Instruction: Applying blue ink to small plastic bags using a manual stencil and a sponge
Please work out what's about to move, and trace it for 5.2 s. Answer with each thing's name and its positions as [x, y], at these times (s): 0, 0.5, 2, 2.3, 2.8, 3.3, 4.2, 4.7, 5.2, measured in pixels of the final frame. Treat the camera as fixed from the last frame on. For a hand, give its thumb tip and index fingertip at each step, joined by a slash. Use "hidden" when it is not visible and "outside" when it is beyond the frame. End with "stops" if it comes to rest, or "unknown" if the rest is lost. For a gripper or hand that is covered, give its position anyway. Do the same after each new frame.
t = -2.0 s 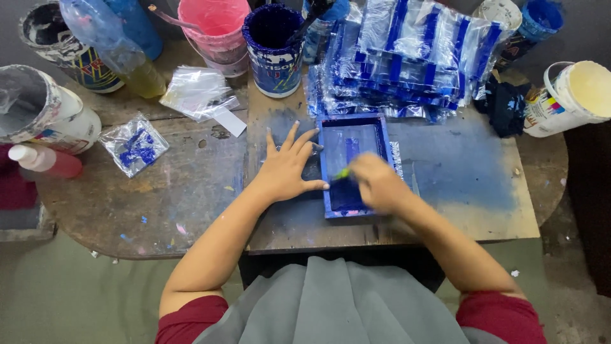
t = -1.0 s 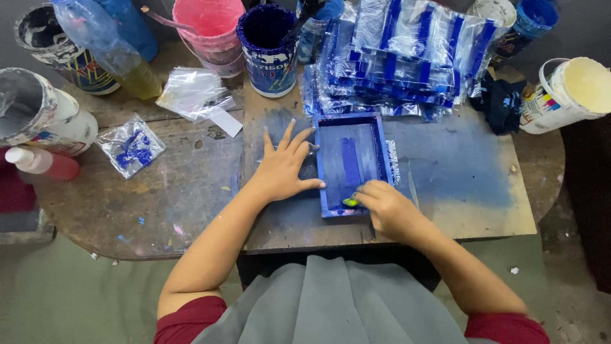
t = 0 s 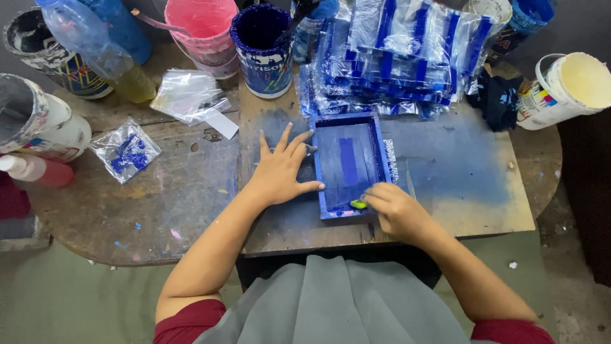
yellow-green sponge: [359, 204] [358, 120] [353, 153] [345, 161] [360, 156] [356, 167] [341, 153] [340, 164] [331, 172]
right hand: [377, 205]/[362, 199] [371, 119]/[365, 122] [359, 159]/[356, 152] [353, 169]/[351, 165] [372, 157]/[367, 156] [373, 167]/[359, 165] [354, 152]/[345, 152] [353, 162]/[345, 163] [347, 172]/[331, 169]

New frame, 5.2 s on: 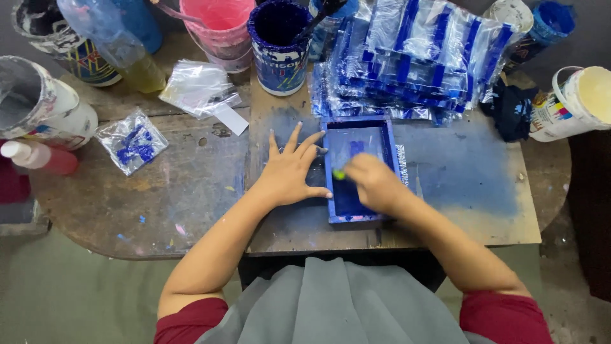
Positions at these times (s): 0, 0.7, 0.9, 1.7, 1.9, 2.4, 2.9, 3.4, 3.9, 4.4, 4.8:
yellow-green sponge: [340, 174] [356, 123] [357, 140] [372, 132] [369, 131] [371, 206] [371, 135] [375, 200] [360, 166] [359, 193] [374, 148]
left hand: [332, 196]/[319, 156] [329, 197]/[323, 171] [332, 211]/[326, 177] [333, 218]/[324, 176] [333, 219]/[324, 178] [334, 219]/[324, 177] [334, 218]/[323, 175] [334, 217]/[323, 176] [334, 219]/[322, 176] [334, 218]/[323, 176] [333, 196]/[325, 165]
right hand: [355, 175]/[340, 171] [364, 126]/[361, 122] [368, 140]/[359, 139] [387, 133]/[378, 132] [380, 129]/[372, 134] [386, 208]/[375, 203] [385, 133]/[376, 134] [389, 208]/[380, 200] [365, 169]/[362, 165] [367, 202]/[361, 199] [384, 150]/[380, 147]

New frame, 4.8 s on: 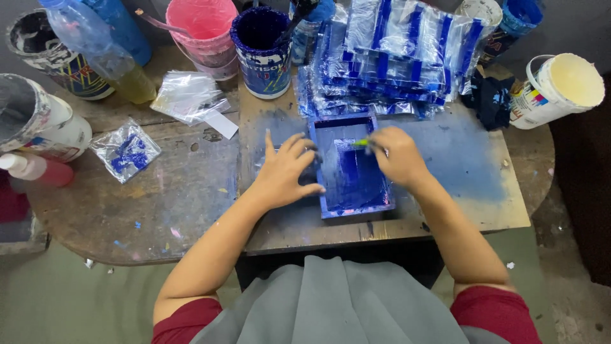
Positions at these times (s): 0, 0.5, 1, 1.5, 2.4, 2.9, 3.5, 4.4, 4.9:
yellow-green sponge: [362, 143] [355, 159] [362, 165] [344, 127] [339, 145] [335, 182] [340, 121] [361, 129] [362, 176]
left hand: [324, 191]/[314, 161] [321, 181]/[311, 142] stops
right hand: [371, 145]/[367, 142] [369, 158]/[358, 158] [369, 165]/[364, 161] [352, 130]/[348, 126] [352, 144]/[343, 145] [347, 179]/[337, 179] [350, 121]/[345, 121] [375, 129]/[369, 128] [379, 176]/[363, 173]

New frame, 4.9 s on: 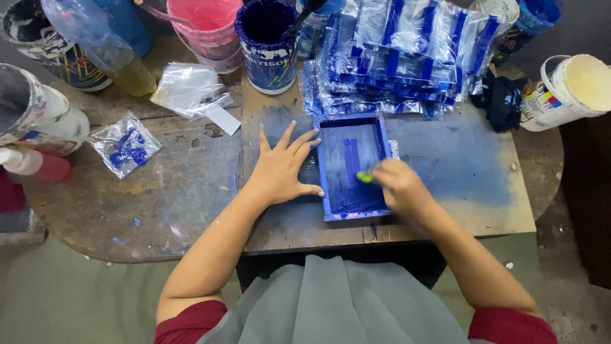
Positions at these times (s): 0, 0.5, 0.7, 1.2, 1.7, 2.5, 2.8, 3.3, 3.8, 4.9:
yellow-green sponge: [366, 177] [371, 141] [363, 123] [374, 202] [330, 122] [347, 175] [347, 121] [358, 205] [361, 118] [364, 123]
right hand: [383, 177]/[368, 174] [384, 141]/[376, 141] [374, 120]/[368, 121] [387, 202]/[379, 198] [341, 121]/[335, 121] [361, 175]/[351, 172] [358, 120]/[352, 119] [374, 203]/[363, 202] [371, 116]/[366, 117] [376, 120]/[369, 122]

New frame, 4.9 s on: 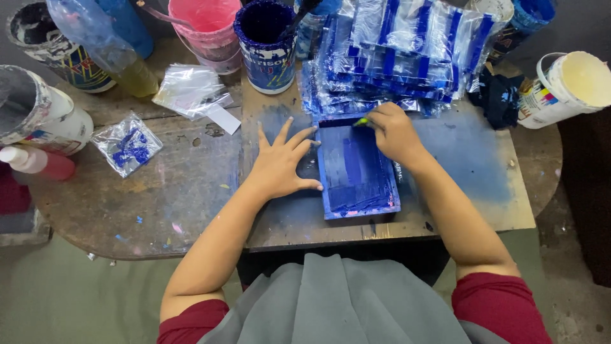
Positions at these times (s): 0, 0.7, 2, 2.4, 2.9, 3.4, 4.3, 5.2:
yellow-green sponge: [362, 121] [368, 182] [357, 143] [360, 195] [343, 136] [351, 195] [340, 208] [349, 176]
left hand: [323, 187]/[316, 148] [323, 188]/[315, 148] [323, 188]/[316, 147] [323, 188]/[315, 148] [324, 188]/[314, 148] [323, 188]/[315, 148] [324, 190]/[315, 149] [324, 209]/[320, 174]
right hand: [374, 119]/[367, 121] [376, 184]/[372, 183] [372, 144]/[360, 144] [372, 193]/[362, 194] [356, 134]/[347, 135] [364, 193]/[353, 192] [349, 209]/[342, 204] [360, 175]/[351, 175]

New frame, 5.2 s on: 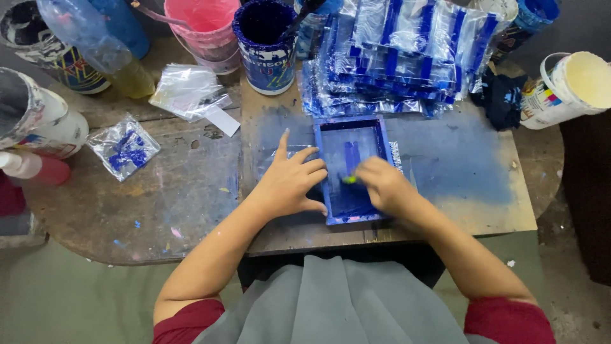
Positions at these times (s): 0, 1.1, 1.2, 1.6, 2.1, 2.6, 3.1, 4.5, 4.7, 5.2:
yellow-green sponge: [350, 179] [368, 198] [368, 207] [366, 127] [373, 185] [370, 186] [361, 214] stops
left hand: [325, 213]/[321, 177] [322, 214]/[324, 177] [323, 215]/[325, 178] [324, 214]/[326, 176] [325, 214]/[325, 176] [323, 213]/[325, 177] [324, 212]/[325, 177] [328, 168]/[311, 171] [326, 166]/[310, 173] [324, 167]/[307, 175]
right hand: [361, 178]/[352, 177] [379, 198]/[371, 194] [383, 210]/[372, 206] [379, 125]/[371, 126] [387, 186]/[377, 185] [376, 190]/[375, 186] [374, 222]/[367, 217] [414, 184]/[398, 170] stops

